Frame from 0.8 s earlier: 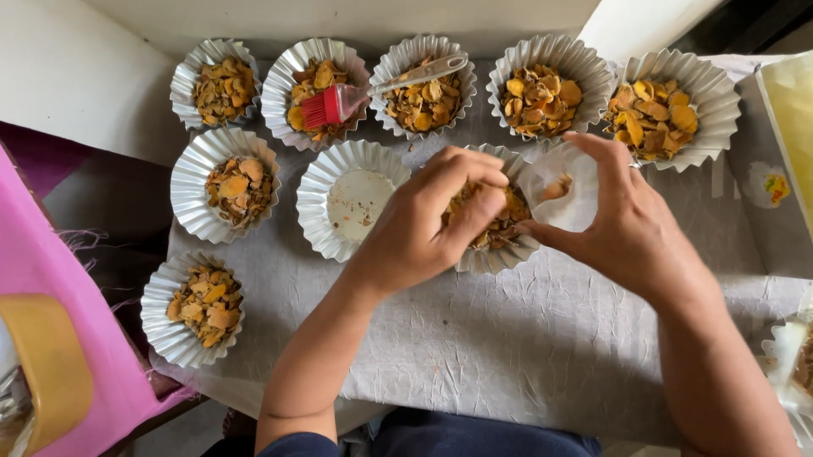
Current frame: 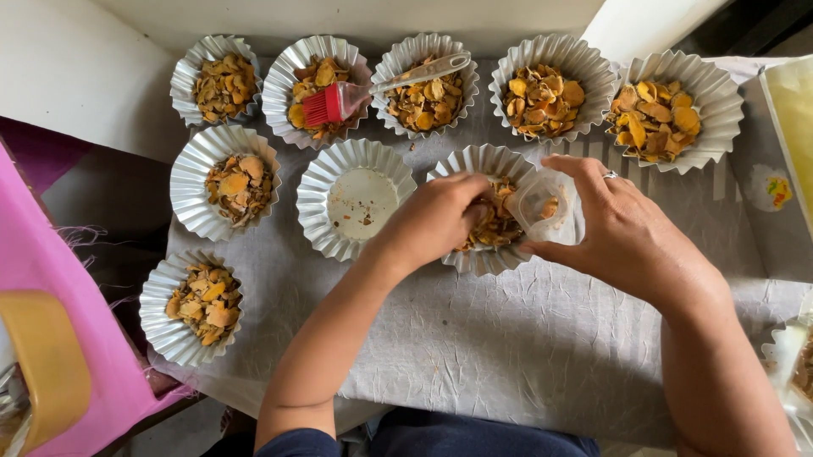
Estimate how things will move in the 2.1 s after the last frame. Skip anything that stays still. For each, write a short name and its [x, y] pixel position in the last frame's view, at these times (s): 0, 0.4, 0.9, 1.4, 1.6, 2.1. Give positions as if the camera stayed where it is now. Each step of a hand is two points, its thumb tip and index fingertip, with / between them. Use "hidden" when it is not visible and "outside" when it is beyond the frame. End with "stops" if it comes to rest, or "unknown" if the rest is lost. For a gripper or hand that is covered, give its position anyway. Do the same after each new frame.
small clear plastic bag: [546, 207] [529, 212] [525, 212] [535, 207] [537, 209] [543, 205]
handful of dried turmeric slices: [485, 213] [473, 212] [489, 196] [513, 201] [517, 204] hidden
left hand: [475, 215]/[490, 201] [486, 234]/[495, 223] [507, 213]/[499, 183] [506, 203]/[497, 201] [534, 254]/[531, 205] [526, 247]/[535, 218]
right hand: [524, 255]/[547, 165] [507, 255]/[526, 161] [499, 259]/[523, 158] [505, 251]/[533, 149] [518, 245]/[532, 159] [518, 246]/[530, 149]

